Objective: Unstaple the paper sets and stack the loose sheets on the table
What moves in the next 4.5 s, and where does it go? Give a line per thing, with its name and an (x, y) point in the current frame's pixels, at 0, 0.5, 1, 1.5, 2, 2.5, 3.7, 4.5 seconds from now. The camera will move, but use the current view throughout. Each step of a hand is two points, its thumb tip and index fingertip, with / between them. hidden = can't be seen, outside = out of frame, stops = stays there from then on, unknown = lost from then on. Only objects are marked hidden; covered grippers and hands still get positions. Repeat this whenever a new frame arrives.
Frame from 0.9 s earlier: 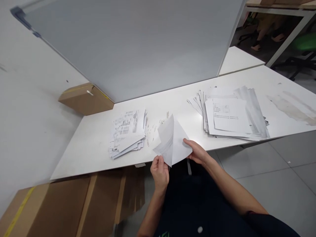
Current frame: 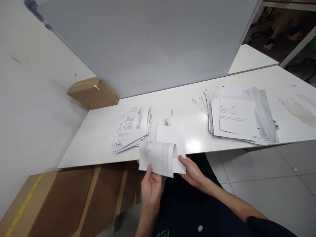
set of white printed paper sheets: (163, 152) (174, 152) (179, 155) (179, 156) (172, 138) (172, 137) (179, 143) (195, 144)
left hand: (147, 167)/(150, 155) (167, 169)/(168, 167) (164, 161)/(164, 162) (170, 159)/(169, 155) (164, 143)/(160, 138) (163, 141)/(163, 137) (170, 146)/(172, 143) (167, 136)/(169, 128)
right hand: (179, 155)/(175, 154) (180, 162)/(179, 159) (187, 161)/(184, 162) (189, 159)/(187, 159) (184, 138)/(183, 134) (185, 136)/(181, 132) (197, 138)/(192, 141) (206, 141)/(205, 142)

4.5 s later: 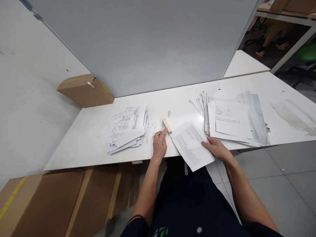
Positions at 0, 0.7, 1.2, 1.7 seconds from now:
set of white printed paper sheets: (192, 145) (195, 140) (227, 119) (229, 120)
right hand: (202, 142)/(202, 144) (207, 138)/(206, 139) (240, 126)/(239, 125) (237, 122)/(246, 116)

